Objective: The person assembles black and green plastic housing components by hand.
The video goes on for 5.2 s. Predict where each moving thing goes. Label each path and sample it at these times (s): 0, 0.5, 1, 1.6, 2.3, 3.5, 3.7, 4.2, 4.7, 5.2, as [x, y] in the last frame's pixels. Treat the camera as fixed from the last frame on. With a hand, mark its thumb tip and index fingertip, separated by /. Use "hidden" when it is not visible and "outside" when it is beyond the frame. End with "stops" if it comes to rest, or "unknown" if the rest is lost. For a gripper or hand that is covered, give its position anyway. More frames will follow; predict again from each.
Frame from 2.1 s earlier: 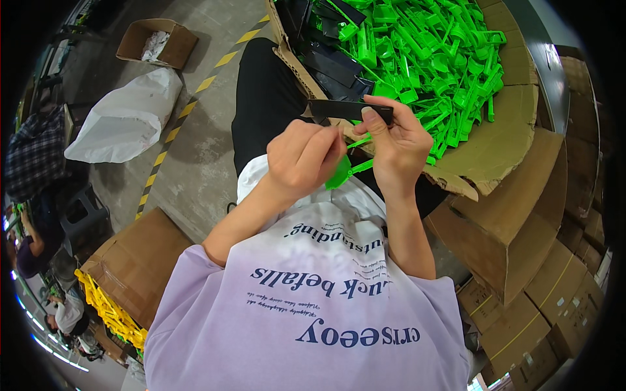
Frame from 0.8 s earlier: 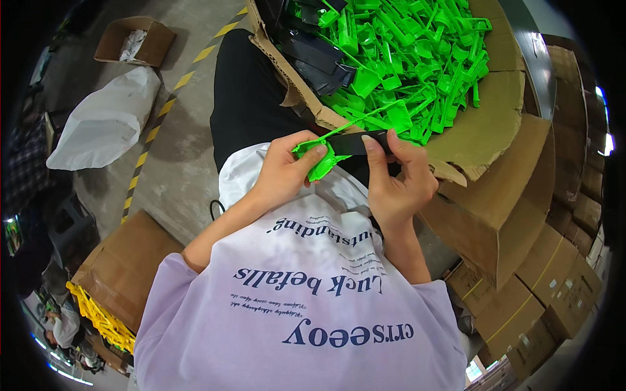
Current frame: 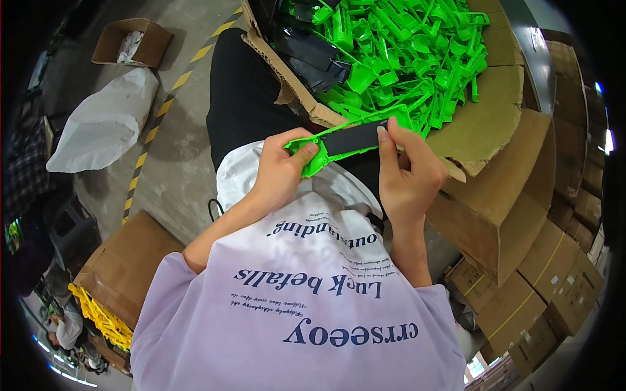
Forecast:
green plastic housing frame: [348, 141] [359, 147] [364, 149] [368, 148] [368, 149] [548, 166] [528, 210] hidden hidden hidden
black plastic strip: [354, 139] [364, 145] [369, 147] [373, 146] [373, 149] [545, 170] hidden hidden hidden hidden
green plastic housing frame: hidden hidden hidden hidden hidden hidden hidden hidden [414, 130] [341, 138]
left hand: [318, 149]/[322, 151] [325, 149]/[328, 152] [326, 147]/[329, 153] [334, 145]/[335, 149] [351, 152]/[343, 160] [338, 141]/[355, 155] [355, 155]/[362, 170] [355, 160]/[342, 186] [329, 135]/[343, 148] [317, 142]/[320, 153]
right hand: [379, 137]/[393, 128] [391, 144]/[416, 146] [393, 149]/[425, 149] [399, 148]/[423, 151] [396, 151]/[418, 154] [534, 188]/[535, 178] [534, 220]/[531, 208] [389, 69]/[401, 73] [460, 114]/[462, 108] [312, 60]/[328, 50]

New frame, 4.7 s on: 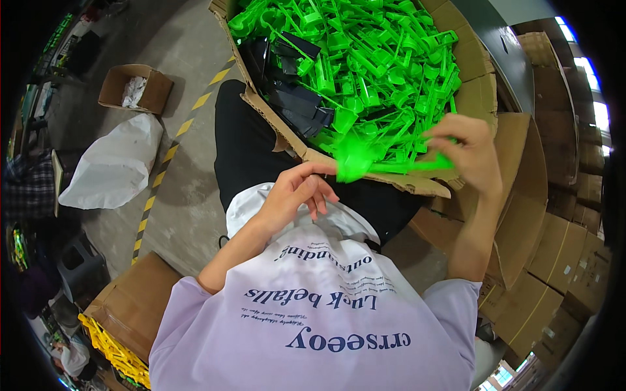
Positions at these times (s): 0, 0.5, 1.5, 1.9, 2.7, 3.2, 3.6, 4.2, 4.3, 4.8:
green plastic housing frame: [391, 159] [331, 175] [316, 188] [313, 189] [322, 184] [335, 171] stops
black plastic strip: hidden hidden [312, 152] [314, 157] [316, 148] [340, 175] [336, 181] [336, 176] [336, 177] [341, 171]
left hand: [319, 174]/[333, 184] [311, 181]/[315, 190] [310, 189]/[307, 166] [310, 140]/[307, 136] [315, 187]/[312, 184] [314, 182]/[317, 185] stops
right hand: [429, 138]/[430, 131] [301, 108]/[313, 97] [308, 142]/[308, 143] [305, 152]/[305, 151] [316, 137]/[332, 120] [340, 170]/[358, 168] [339, 178]/[355, 179] [336, 170]/[351, 175] [337, 171]/[352, 176] [348, 162]/[361, 168]

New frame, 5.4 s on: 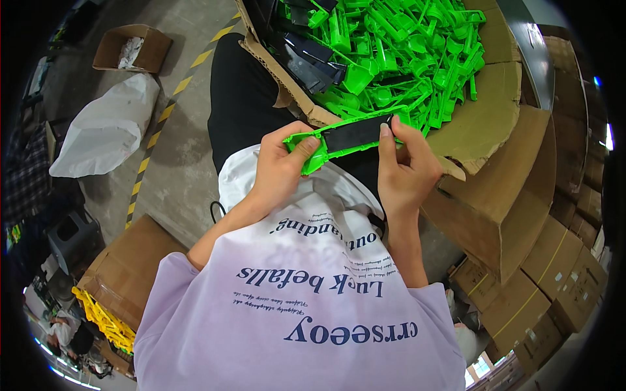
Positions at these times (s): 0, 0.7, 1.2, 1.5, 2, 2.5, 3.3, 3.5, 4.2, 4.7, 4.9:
left hand: [318, 135]/[321, 144] [317, 135]/[319, 142] [323, 137]/[326, 145] [319, 136]/[323, 144] [320, 137]/[323, 145] [317, 138]/[321, 144] [319, 143]/[320, 150] [319, 143]/[321, 149] [324, 141]/[327, 146] [327, 148]/[329, 151] [329, 146]/[331, 148]
right hand: [385, 129]/[395, 123] [387, 126]/[408, 123] [375, 139]/[388, 149] [382, 134]/[397, 143] [368, 132]/[379, 142] [385, 129]/[392, 142] [380, 126]/[393, 142] [383, 125]/[399, 141] [378, 136]/[407, 129] [381, 142]/[412, 134] [382, 141]/[411, 130]

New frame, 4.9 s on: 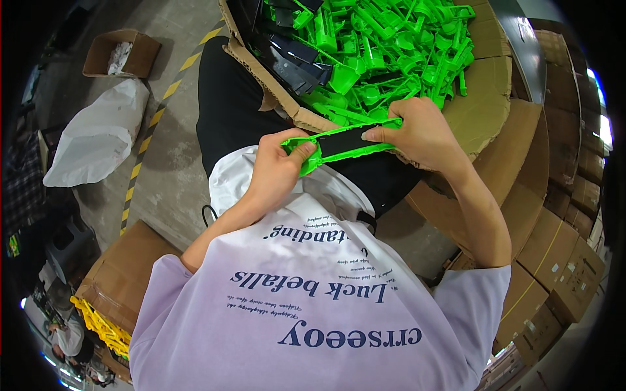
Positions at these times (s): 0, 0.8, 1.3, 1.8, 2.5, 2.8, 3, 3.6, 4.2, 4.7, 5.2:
green plastic housing frame: [343, 142] [415, 105] hidden hidden hidden hidden hidden hidden hidden hidden hidden
black plastic strip: [349, 140] [430, 115] hidden hidden hidden hidden hidden hidden hidden hidden hidden
left hand: [316, 146]/[318, 149] [316, 129]/[332, 131] [320, 137]/[338, 111] [236, 92]/[245, 78] [253, 101]/[234, 74] [253, 102]/[234, 75] unknown
right hand: [370, 139]/[399, 126] [447, 136]/[445, 127] [523, 170]/[513, 156] [494, 119]/[487, 113] [419, 128]/[421, 122] stops

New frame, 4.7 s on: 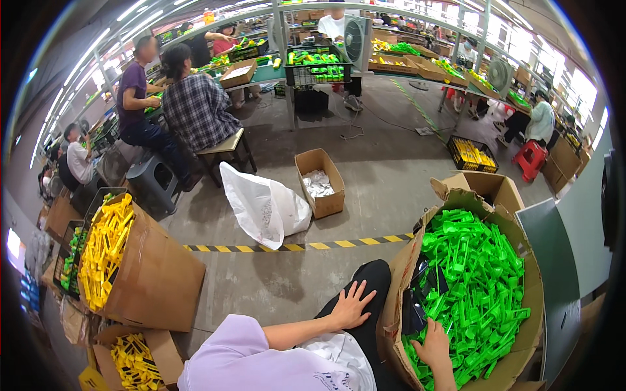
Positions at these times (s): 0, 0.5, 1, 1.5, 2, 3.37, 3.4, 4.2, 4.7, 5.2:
green plastic housing frame: hidden hidden hidden hidden [477, 315] [386, 363] [386, 361] [400, 351] stops
left hand: [369, 313]/[375, 291] [368, 318]/[375, 296] [365, 310]/[373, 288] [362, 311]/[371, 289] [361, 304]/[365, 284] [365, 359]/[364, 360] [367, 357]/[365, 358] [384, 348]/[379, 355] stops
right hand: [414, 343]/[430, 320] [420, 347]/[437, 330] [419, 333]/[432, 322] [428, 304]/[437, 309] [475, 321]/[470, 324] [416, 306]/[418, 312] [418, 307]/[420, 311] [409, 352]/[426, 352] [408, 351]/[413, 356] [416, 349]/[419, 357]

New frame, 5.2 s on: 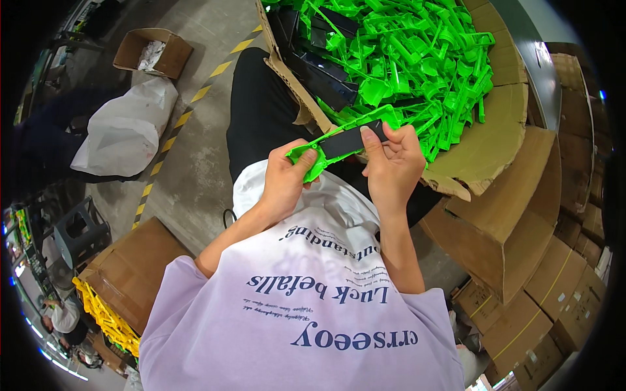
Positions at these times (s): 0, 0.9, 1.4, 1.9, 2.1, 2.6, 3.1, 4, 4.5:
green plastic housing frame: [343, 143] [356, 151] [368, 150] [375, 147] [374, 144] [384, 159] [364, 147] [366, 152] [369, 147]
black plastic strip: [351, 140] [359, 146] [370, 145] [377, 146] [376, 143] [384, 157] [366, 144] [419, 127] [453, 116]
left hand: [317, 149]/[320, 161] [326, 152]/[325, 160] [342, 146]/[342, 159] [348, 145]/[348, 156] [348, 144]/[348, 154] [359, 159]/[359, 162] [334, 148]/[336, 159] [343, 153]/[342, 162] [348, 156]/[346, 159]
right hand: [366, 128]/[380, 137] [384, 141]/[393, 131] [392, 146]/[397, 143] [398, 142]/[407, 144] [397, 139]/[406, 141] [408, 153]/[409, 143] [404, 112]/[392, 126] [436, 127]/[434, 120] [466, 128]/[475, 123]

